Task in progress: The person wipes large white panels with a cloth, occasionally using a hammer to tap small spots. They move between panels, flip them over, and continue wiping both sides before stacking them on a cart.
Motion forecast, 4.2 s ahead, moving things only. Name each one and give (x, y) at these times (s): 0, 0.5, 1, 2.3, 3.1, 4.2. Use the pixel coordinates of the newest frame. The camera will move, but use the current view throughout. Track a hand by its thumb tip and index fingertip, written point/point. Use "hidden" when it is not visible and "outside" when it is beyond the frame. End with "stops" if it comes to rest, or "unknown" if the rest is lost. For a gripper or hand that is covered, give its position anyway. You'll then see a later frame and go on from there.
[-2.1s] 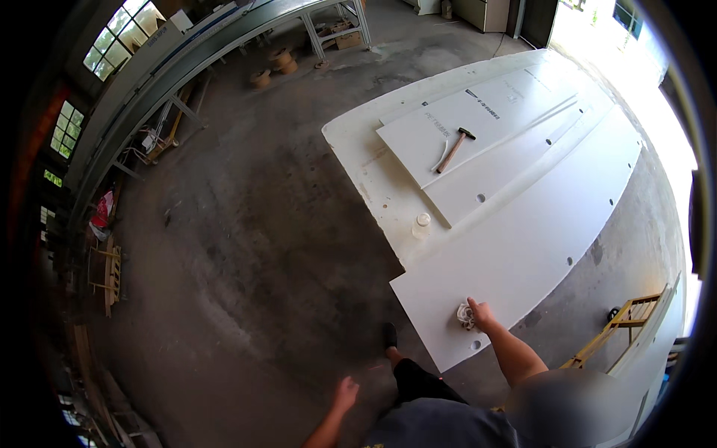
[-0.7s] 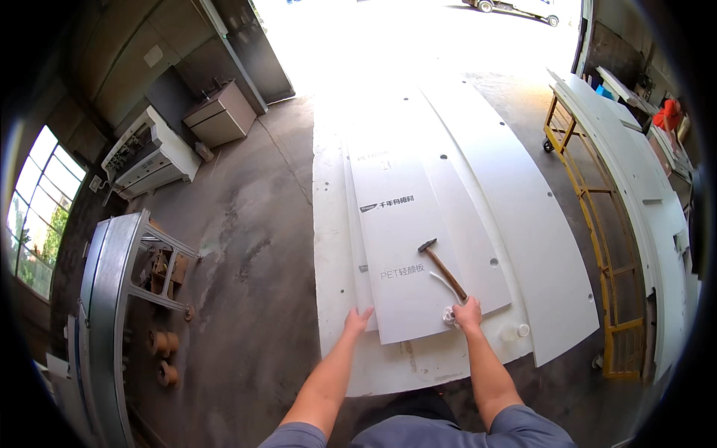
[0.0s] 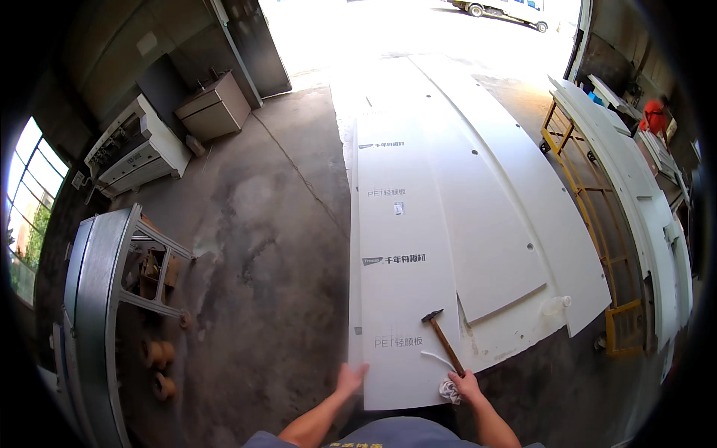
crumpled white cloth: (449, 391) (463, 422) (459, 417) (464, 375) hidden (535, 283)
shorter white panel with hinge holes: (470, 190) (470, 190) (470, 190) (470, 190) (470, 190) (467, 176)
white panel with printed logos: (401, 230) (395, 281) (394, 277) (397, 226) (395, 206) (395, 206)
white panel with printed logos: (355, 269) (354, 323) (358, 326) (352, 246) (368, 322) hidden
small clear plastic bottle: (557, 305) (557, 305) (557, 305) (557, 305) (532, 313) (524, 316)
hammer with wooden handle: (445, 342) (454, 385) (454, 380) (449, 306) (449, 293) (449, 293)
thin white edging strip: (438, 358) (448, 402) (448, 397) (448, 326) (448, 312) (448, 312)
left hand: (369, 364)/(352, 366) (381, 414)/(373, 414) (379, 408)/(370, 406) (364, 276)/(344, 265) (460, 327)/(452, 303) (448, 298)/(434, 303)
right hand: (449, 374)/(453, 379) (460, 409)/(468, 410) (460, 404)/(471, 403) (464, 354)/(487, 358) (508, 331)/(515, 311) (531, 290)/(536, 271)

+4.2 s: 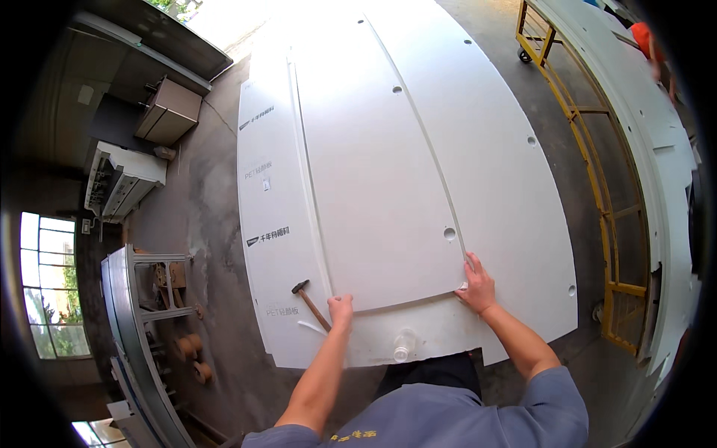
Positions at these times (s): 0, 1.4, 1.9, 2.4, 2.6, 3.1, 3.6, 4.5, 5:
crumpled white cloth: (464, 280) hidden hidden hidden hidden hidden hidden (648, 194) (658, 194)
shorter white panel with hinge holes: (361, 140) (537, 268) (614, 331) hidden hidden hidden hidden (624, 59) (580, 10)
left hand: (349, 296)/(340, 298) (344, 214)/(374, 181) (495, 307)/(522, 263) (651, 256)/(654, 243) (667, 226)/(668, 218) (663, 149)/(662, 149) (625, 68)/(611, 57) (586, 60)/(574, 60) unknown

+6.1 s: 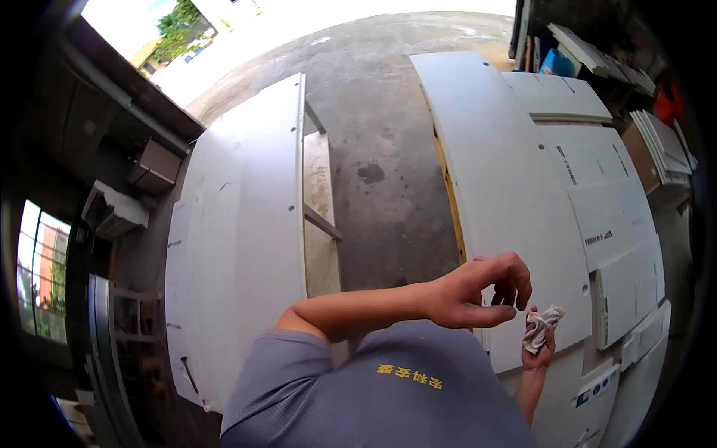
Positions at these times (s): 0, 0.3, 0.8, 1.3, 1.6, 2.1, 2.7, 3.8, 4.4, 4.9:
crumpled white cloth: (541, 328) (479, 272) (357, 284) (309, 303) (294, 303) (248, 312) (264, 315) (252, 297) (243, 286) (254, 307)
small clear plastic bottle: (219, 413) (219, 413) (219, 413) (225, 414) (209, 381) (223, 368) (251, 340) (223, 392) stops
left hand: (509, 315)/(517, 294) (355, 339)/(353, 334) (260, 401)/(260, 415) (232, 410)/(231, 417) (229, 376)/(220, 382) (284, 303)/(267, 295) (282, 337)/(268, 336) (237, 384)/(229, 392) (314, 441)/outside outside/(354, 447)
right hand: (550, 325)/(546, 308) (486, 264)/(473, 251) (353, 267)/(344, 270) (300, 295)/(305, 295) (288, 294)/(291, 298) (250, 307)/(234, 305) (257, 311)/(256, 319) (251, 301)/(252, 297) (253, 314)/(242, 298) (255, 319)/(248, 298)

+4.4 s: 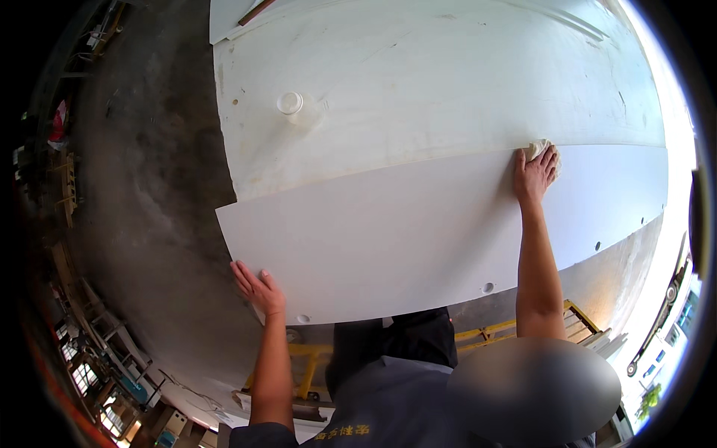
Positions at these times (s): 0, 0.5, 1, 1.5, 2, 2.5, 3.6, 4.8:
crumpled white cloth: (541, 155) (503, 165) (259, 277) (290, 315) (299, 307) (442, 274) (489, 153) (530, 143)
left hand: (262, 271)/(238, 261) (277, 317)/(275, 309) (270, 306)/(283, 302) (252, 302)/(277, 296) (250, 298)/(276, 294) (230, 273)/(225, 256) (225, 234)/(221, 216) (435, 181)/(425, 154)
right hand: (484, 150)/(512, 131) (480, 159)/(516, 151) (263, 311)/(250, 282) (299, 352)/(281, 327) (296, 338)/(286, 310) (412, 272)/(444, 259) (461, 145)/(493, 133) (514, 165)/(521, 135)

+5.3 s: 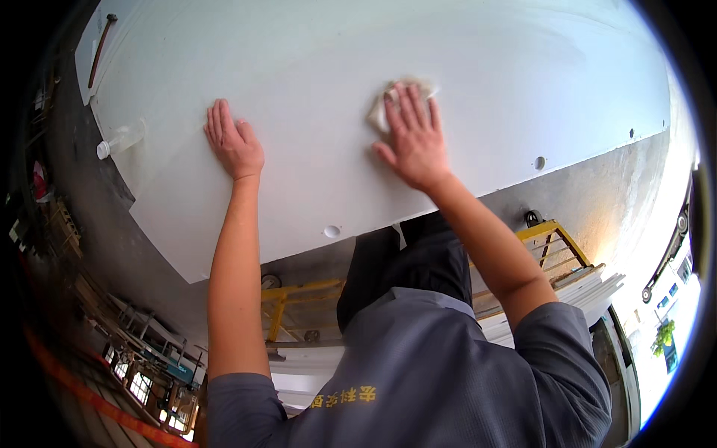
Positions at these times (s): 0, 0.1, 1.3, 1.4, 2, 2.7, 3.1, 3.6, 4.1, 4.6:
crumpled white cloth: (401, 104) (515, 91) (540, 150) (569, 142) (638, 137) (587, 117) (614, 69) (624, 46) hidden hidden
left hand: (241, 118)/(225, 99) (242, 115)/(226, 96) (422, 63)/(399, 27) (464, 54)/(447, 17) (563, 45)/(560, 14) (565, 53)/(561, 18) (563, 56)/(558, 21) (555, 57)/(550, 20) (554, 58)/(550, 20) (551, 56)/(544, 16)
right hand: (382, 144)/(396, 100) (472, 103)/(500, 77) (512, 162)/(537, 141) (542, 148)/(566, 134) (622, 125)/(635, 129) (589, 145)/(589, 114) (607, 75)/(609, 58) (615, 47)/(619, 38) unknown

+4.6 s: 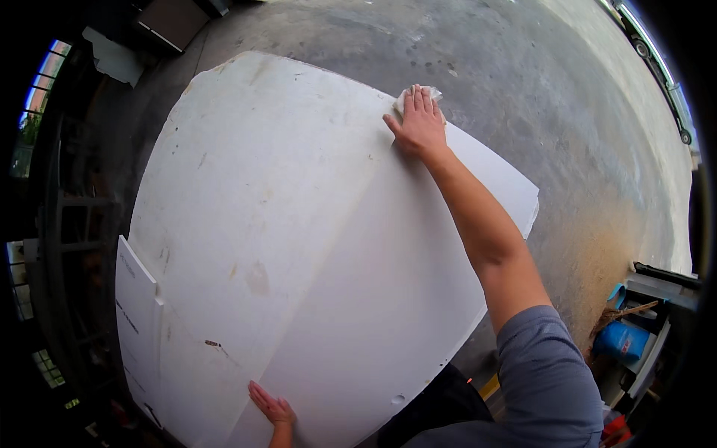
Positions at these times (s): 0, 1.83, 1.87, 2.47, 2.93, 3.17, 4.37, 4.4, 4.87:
crumpled white cloth: (419, 102) (440, 193) (418, 203) (455, 234) (414, 377) (406, 437) (450, 436) (450, 433) (448, 411)
long white panel with hinge holes: (330, 381) (330, 381) (330, 381) (330, 381) (330, 381) (336, 392) outside outside (301, 426)
left hand: (283, 397)/(253, 384) (278, 397)/(252, 386) (279, 398)/(252, 387) (283, 399)/(255, 387) (281, 389)/(259, 379) (281, 380)/(265, 372) outside (223, 446)/outside (243, 412)/(237, 414)
right hand: (386, 117)/(410, 90) (418, 217)/(439, 179) (406, 228)/(419, 188) (436, 270)/(446, 231) (412, 403)/(407, 378) (406, 436)/(404, 432) (464, 433)/(451, 424) (465, 429)/(452, 421) (464, 404)/(450, 398)

